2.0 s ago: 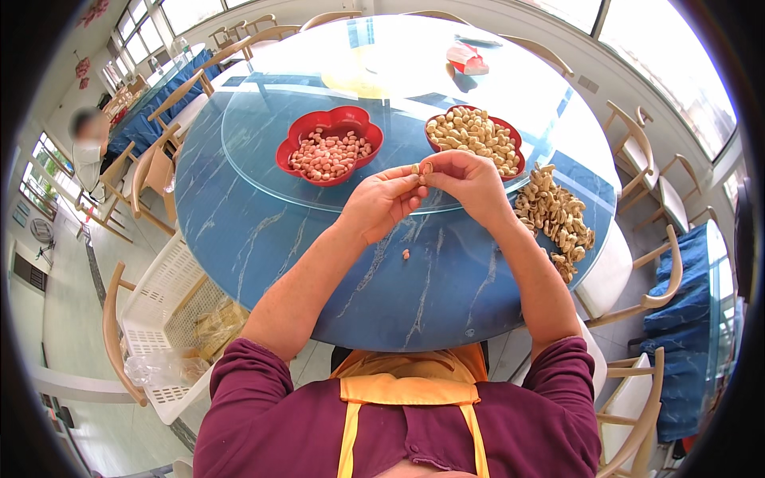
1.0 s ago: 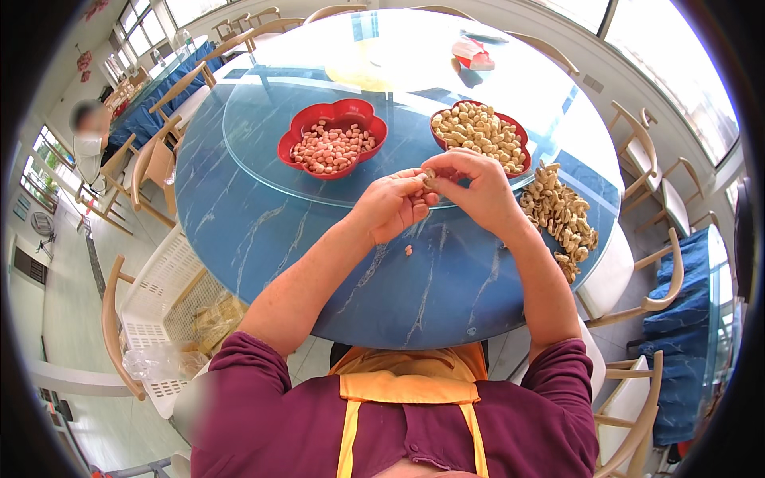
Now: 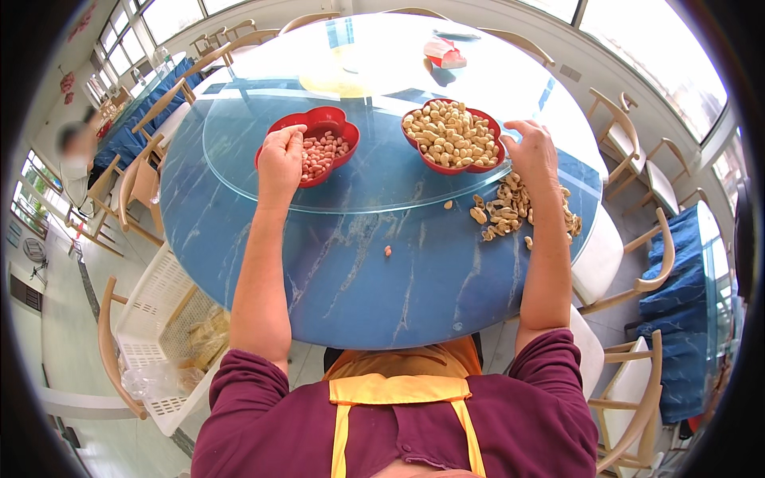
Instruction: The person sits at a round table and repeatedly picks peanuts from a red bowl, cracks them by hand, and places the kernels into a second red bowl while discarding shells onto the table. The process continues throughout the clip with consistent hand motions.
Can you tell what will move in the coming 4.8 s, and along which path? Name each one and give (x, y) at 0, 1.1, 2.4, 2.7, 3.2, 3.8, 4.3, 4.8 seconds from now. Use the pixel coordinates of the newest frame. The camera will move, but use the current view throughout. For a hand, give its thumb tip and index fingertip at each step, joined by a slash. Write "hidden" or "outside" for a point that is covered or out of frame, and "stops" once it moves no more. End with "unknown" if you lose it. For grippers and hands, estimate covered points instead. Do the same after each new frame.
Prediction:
peanut pod: hidden hidden (394, 164) (393, 170) (396, 167) (393, 164) (415, 157) hidden
left hand: (296, 130)/(299, 128) (406, 212)/(407, 208) (386, 155)/(396, 183) (391, 159)/(392, 190) (386, 156)/(397, 187) (377, 156)/(393, 166) (382, 169)/(400, 170) (309, 143)/(318, 135)
right hand: (507, 134)/(511, 124) (424, 135)/(426, 132) (395, 170)/(397, 163) (392, 177)/(395, 168) (395, 176)/(393, 165) (398, 172)/(392, 156) (422, 154)/(418, 146) (493, 130)/(494, 124)

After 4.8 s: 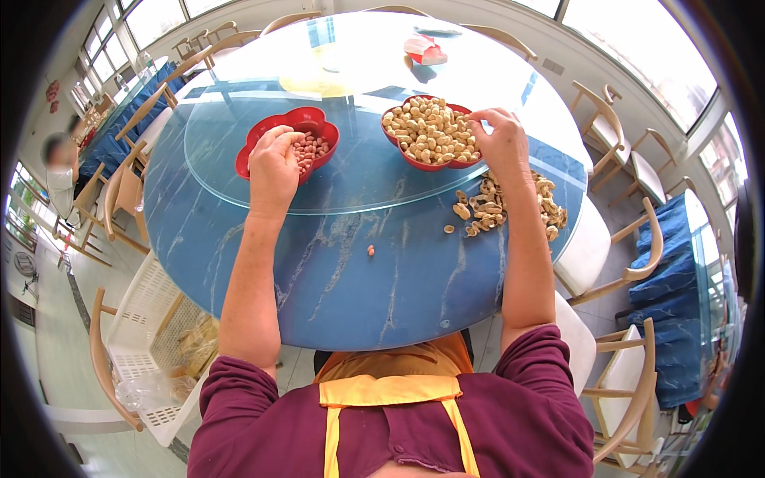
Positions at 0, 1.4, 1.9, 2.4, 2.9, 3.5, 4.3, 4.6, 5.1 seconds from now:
pink peanut kernel: hidden hidden hidden hidden hidden hidden (367, 179) (377, 198) (395, 228)
left hand: (288, 144)/(297, 135) (367, 158)/(385, 170) (369, 158)/(385, 174) (378, 164)/(388, 164) (364, 154)/(381, 165) (360, 154)/(380, 165) (348, 145)/(381, 159) (375, 185)/(394, 179) (393, 232)/(403, 232)
right hand: (475, 125)/(477, 119) (385, 165)/(380, 152) (384, 168)/(383, 154) (379, 175)/(378, 164) (380, 168)/(375, 155) (385, 173)/(373, 159) (490, 132)/(493, 121) (471, 135)/(470, 130) (430, 153)/(437, 151)

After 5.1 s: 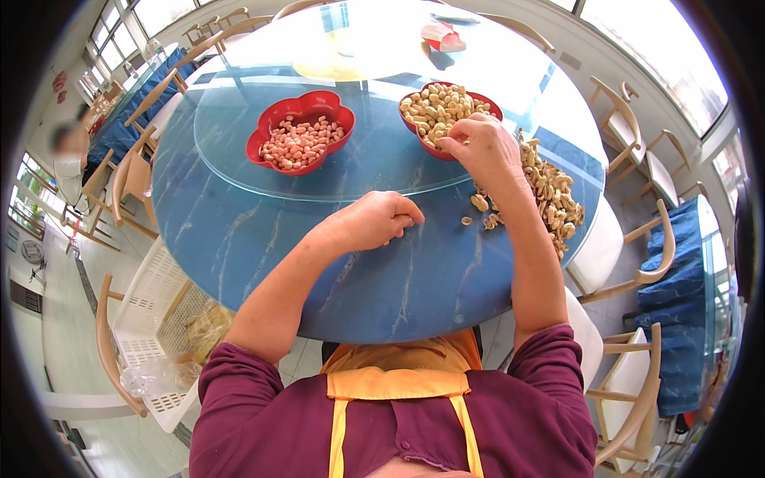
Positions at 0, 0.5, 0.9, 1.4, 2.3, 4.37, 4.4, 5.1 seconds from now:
pink peanut kernel: (410, 218) (426, 249) hidden hidden (413, 250) stops
left hand: (408, 221)/(418, 221) (406, 225)/(421, 225) (477, 295)/(492, 270) (413, 258)/(419, 249) (400, 163)/(402, 157) (396, 147)/(412, 164) (396, 147)/(412, 163) (392, 148)/(405, 159)
right hand: (448, 142)/(455, 139) (447, 142)/(453, 137) (444, 139)/(448, 134) (446, 138)/(448, 138) (449, 124)/(447, 118) (407, 164)/(405, 154) (407, 163)/(405, 154) (405, 158)/(403, 145)

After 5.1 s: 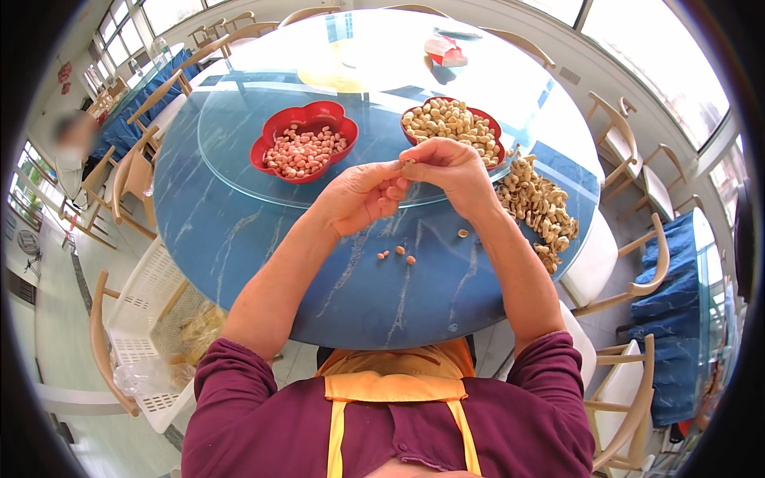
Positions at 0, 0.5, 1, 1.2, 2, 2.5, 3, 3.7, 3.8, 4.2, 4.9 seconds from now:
peanut pod: (406, 165) (413, 160) (408, 170) (411, 164) (407, 167) (415, 164) (411, 164) (477, 130) (515, 129) hidden hidden
left hand: (394, 161)/(406, 172) (398, 161)/(411, 168) (390, 158)/(406, 169) (395, 157)/(410, 172) (406, 169)/(401, 171) (405, 163)/(406, 171) (389, 158)/(400, 169) (372, 138)/(379, 147) (342, 128)/(345, 131) (347, 157)/(338, 151) (289, 170)/(292, 171)
right hand: (406, 171)/(405, 158) (413, 169)/(409, 154) (412, 173)/(404, 160) (411, 172)/(408, 156) (413, 174)/(414, 162) (411, 170)/(416, 162) (408, 174)/(406, 163) (474, 131)/(477, 125) (519, 127)/(520, 124) (491, 134)/(491, 130) (451, 150)/(451, 143)

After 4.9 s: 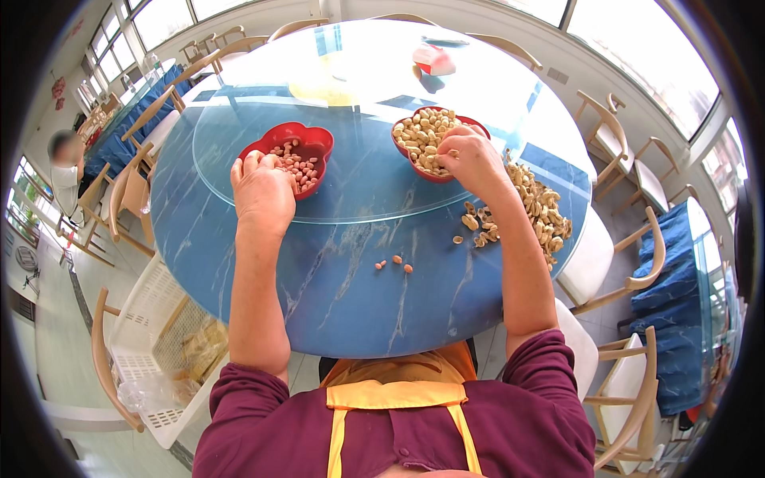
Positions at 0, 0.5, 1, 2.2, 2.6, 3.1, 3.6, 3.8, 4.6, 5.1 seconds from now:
peanut pod: hidden (405, 172) (399, 173) (394, 181) (393, 177) (391, 177) (405, 175) (496, 133) hidden hidden
left hand: (284, 186)/(287, 186) (393, 174)/(406, 189) (389, 174)/(400, 185) (387, 171)/(396, 180) (382, 169)/(395, 184) (371, 170)/(388, 179) (383, 189)/(401, 184) (313, 157)/(334, 144) (351, 167)/(360, 161) (386, 176)/(403, 181)
right hand: (441, 159)/(441, 152) (411, 162)/(396, 157) (401, 175)/(396, 169) (393, 186)/(391, 179) (394, 182)/(388, 170) (395, 184)/(389, 169) (413, 169)/(408, 160) (496, 139)/(495, 131) (425, 134)/(427, 134) (402, 174)/(398, 168)

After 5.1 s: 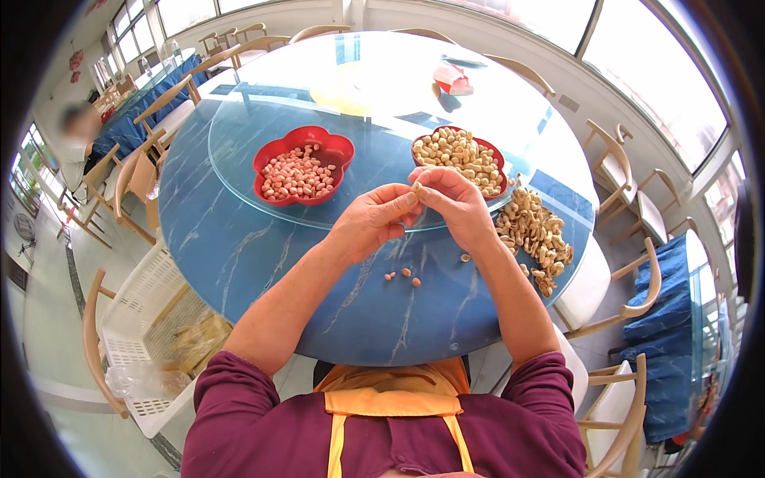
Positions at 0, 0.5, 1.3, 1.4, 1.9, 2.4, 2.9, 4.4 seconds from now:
peanut pod: (416, 188) (416, 200) (414, 207) (415, 205) (413, 195) (406, 208) (408, 216) hidden
left hand: (406, 191)/(420, 197) (402, 190)/(417, 206) (411, 194)/(412, 222) (410, 192)/(413, 221) (397, 186)/(409, 198) (400, 196)/(414, 199) (404, 202)/(420, 202) (364, 174)/(367, 168)
right hand: (421, 190)/(417, 184) (415, 208)/(417, 192) (413, 214)/(416, 203) (412, 211)/(415, 201) (416, 201)/(417, 187) (414, 206)/(412, 198) (418, 215)/(412, 209) (470, 171)/(472, 168)

